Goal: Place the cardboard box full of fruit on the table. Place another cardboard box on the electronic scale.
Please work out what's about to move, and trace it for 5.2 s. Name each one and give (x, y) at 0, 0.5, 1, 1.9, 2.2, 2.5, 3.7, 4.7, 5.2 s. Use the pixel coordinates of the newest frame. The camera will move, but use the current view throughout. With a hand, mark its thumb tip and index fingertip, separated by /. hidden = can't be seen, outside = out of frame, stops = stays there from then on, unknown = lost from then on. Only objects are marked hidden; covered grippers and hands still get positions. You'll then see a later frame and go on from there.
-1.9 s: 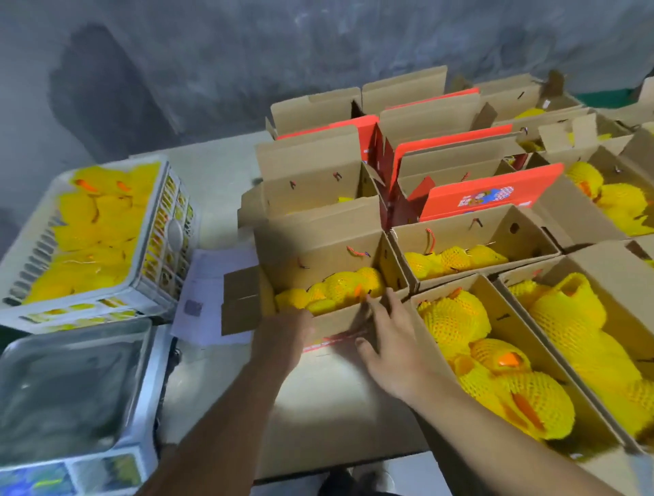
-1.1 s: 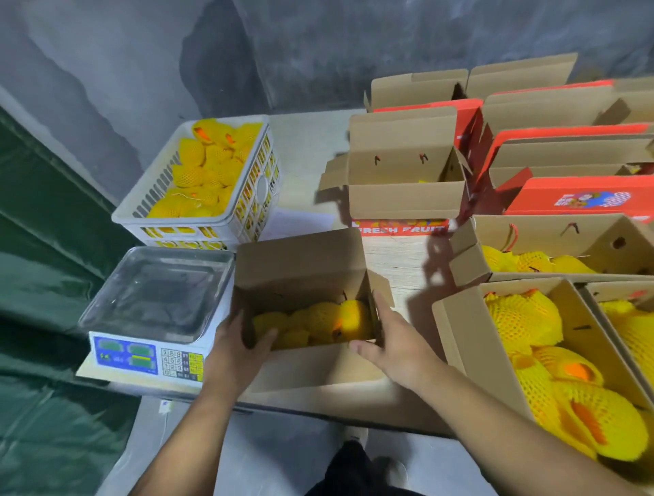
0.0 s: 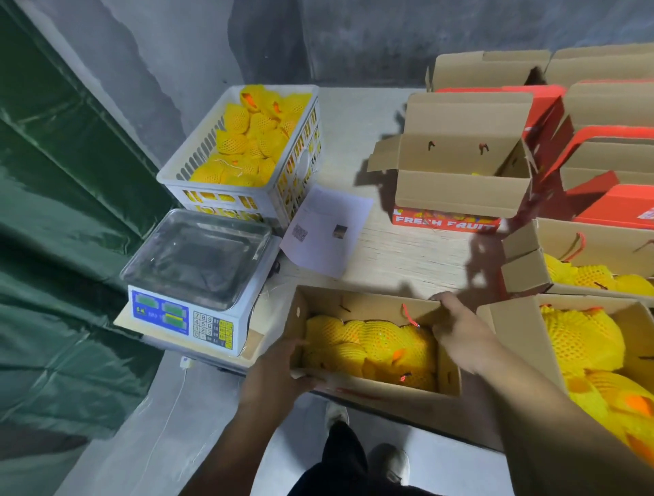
cardboard fruit box: (373, 346) (368, 316) (200, 237) (174, 230) (185, 227) stops
left hand: (321, 380)/(308, 343) (295, 325)/(294, 273) (92, 241)/(79, 227) (76, 233)/(82, 221) (47, 244)/(58, 241) (9, 272)/(24, 267) outside/(5, 245) (210, 172)/(210, 175) (211, 170)/(217, 171)
right hand: (439, 328)/(425, 307) (449, 307)/(416, 281) (242, 218)/(209, 182) (123, 228)/(148, 201) (111, 268)/(115, 240) (74, 304)/(82, 277) (33, 282)/(43, 250) (227, 184)/(244, 172) (226, 177)/(258, 169)

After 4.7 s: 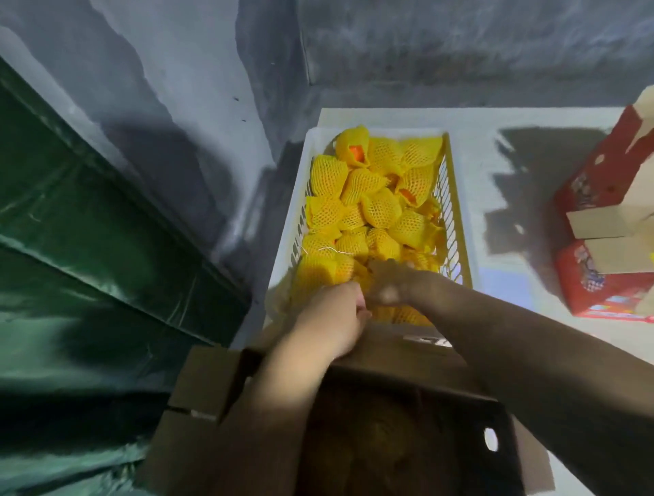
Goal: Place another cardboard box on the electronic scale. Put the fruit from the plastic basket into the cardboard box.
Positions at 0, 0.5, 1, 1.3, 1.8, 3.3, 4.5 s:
fruit in yellow foam net: hidden (378, 274) (352, 261) (339, 267) (326, 275) hidden hidden
fruit in yellow foam net: hidden hidden hidden hidden (380, 253) outside (328, 421)
left hand: (371, 308)/(365, 311) (375, 306)/(368, 297) (382, 288)/(341, 233) (361, 291)/(320, 242) (343, 308)/(316, 262) outside outside
right hand: (357, 296)/(364, 264) (359, 289)/(388, 261) (358, 212)/(340, 237) (349, 321)/(351, 279) (359, 289)/(373, 250) outside outside/(310, 475)

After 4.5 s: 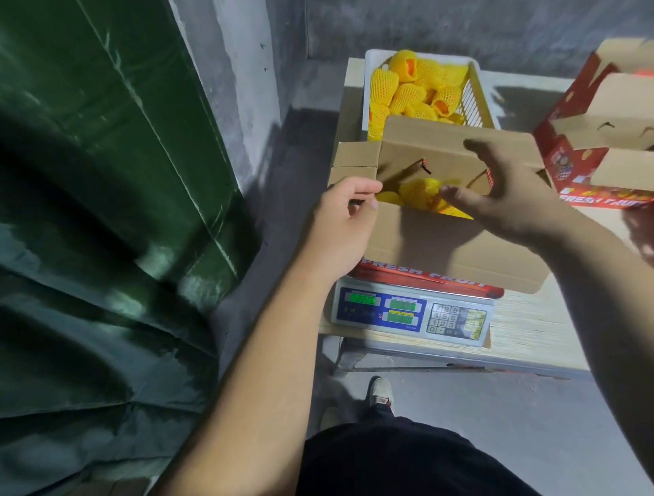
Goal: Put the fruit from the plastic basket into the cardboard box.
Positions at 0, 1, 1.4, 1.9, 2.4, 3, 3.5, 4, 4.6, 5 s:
fruit in yellow foam net: hidden hidden hidden (389, 133) (380, 150) (428, 117) (423, 127) (424, 104) (469, 208) (469, 208)
fruit in yellow foam net: hidden hidden hidden hidden hidden hidden (446, 161) (463, 120) (532, 114) (466, 154)
left hand: (367, 200)/(380, 186) (385, 198)/(395, 188) (434, 139)/(446, 131) (431, 130)/(426, 139) (428, 129)/(421, 135) (448, 121)/(416, 97) (441, 130)/(411, 106) (451, 113)/(418, 72) (470, 158)/(441, 98) (441, 189)/(442, 163)
right hand: (441, 196)/(463, 147) (406, 200)/(398, 176) (456, 145)/(448, 128) (420, 143)/(407, 136) (390, 161)/(379, 141) (428, 77)/(408, 131) (443, 182)/(437, 185) (458, 133)/(456, 117) (519, 119)/(517, 95) (463, 143)/(455, 132)

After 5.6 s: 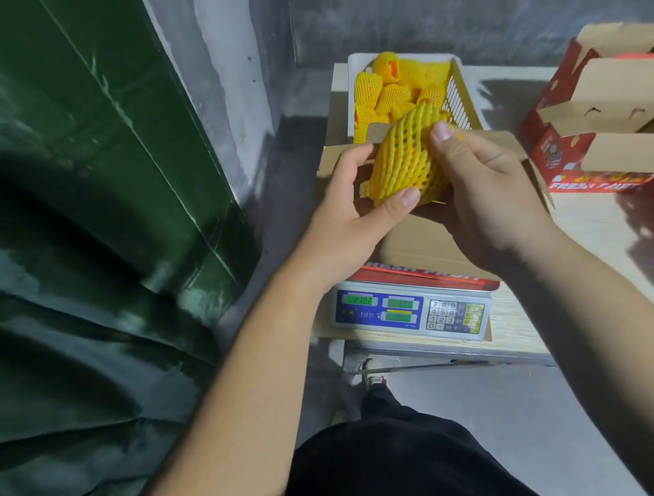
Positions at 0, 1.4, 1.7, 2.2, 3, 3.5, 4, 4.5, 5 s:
fruit in yellow foam net: (409, 159) (422, 183) (517, 144) (489, 201) (489, 201) (489, 201) hidden hidden hidden
left hand: (410, 191)/(383, 153) (392, 216)/(377, 173) (364, 208)/(362, 182) (352, 217)/(357, 198) (368, 189)/(380, 172) (411, 113)/(416, 111) (425, 144)/(418, 146) (435, 127)/(402, 96) (430, 125)/(411, 108)
right hand: (436, 133)/(403, 142) (405, 176)/(410, 162) (506, 131)/(515, 123) (410, 220)/(409, 186) (430, 189)/(422, 169) (432, 118)/(421, 111) (420, 140)/(421, 120) (413, 103)/(395, 121) (408, 135)/(409, 105)

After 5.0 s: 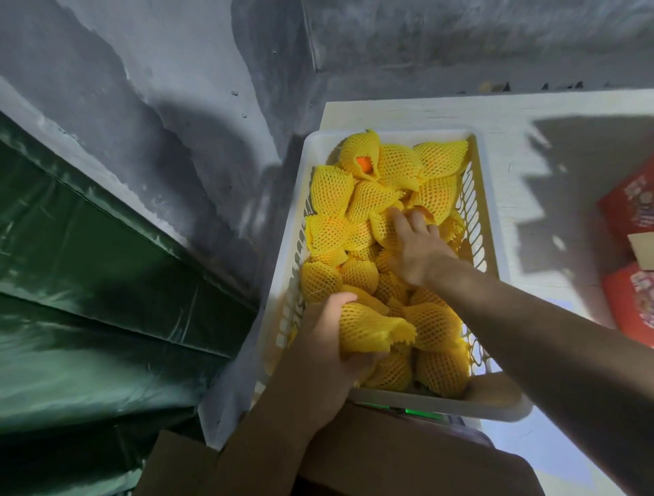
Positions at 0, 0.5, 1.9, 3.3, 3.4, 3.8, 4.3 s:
fruit in yellow foam net: (373, 329) (369, 339) outside outside outside hidden hidden
fruit in yellow foam net: (388, 227) (389, 244) outside outside outside outside outside
left hand: (388, 346)/(361, 290) (398, 368)/(349, 292) outside outside outside unknown
right hand: (392, 259)/(395, 211) (371, 272)/(396, 229) outside outside outside unknown

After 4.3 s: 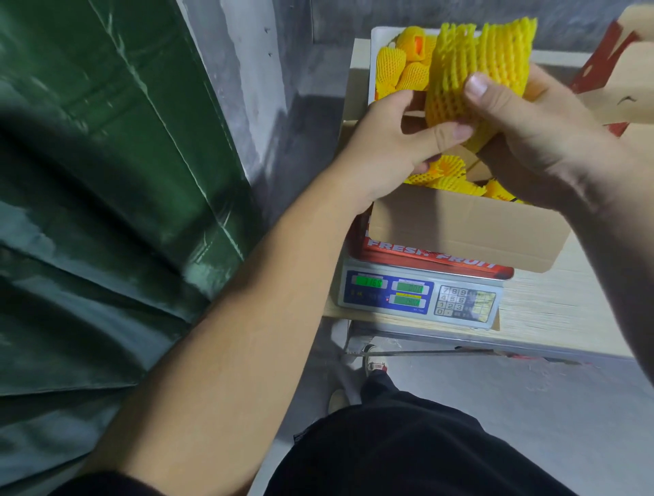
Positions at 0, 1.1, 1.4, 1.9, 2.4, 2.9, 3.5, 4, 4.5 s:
fruit in yellow foam net: (475, 82) (482, 177) stops
fruit in yellow foam net: (411, 118) (411, 118) (411, 118) (411, 118) (411, 118) (411, 118) (409, 118) (410, 107) (421, 83)
fruit in yellow foam net: (389, 109) (389, 109) (389, 109) (389, 109) (389, 109) (389, 109) (389, 109) (389, 109) (405, 105)
left hand: (454, 132)/(442, 119) (425, 149)/(428, 125) (419, 153)/(421, 141) (417, 164)/(421, 161) (425, 144)/(427, 139) (445, 93)/(450, 99) (429, 108)/(423, 111) (432, 106)/(411, 78) (440, 93)/(421, 58)
right hand: (459, 93)/(450, 90) (507, 142)/(534, 108) (478, 163)/(484, 130) (429, 177)/(427, 143) (441, 159)/(436, 128) (470, 91)/(458, 78) (395, 149)/(399, 119) (405, 88)/(398, 98) (389, 121)/(385, 106)

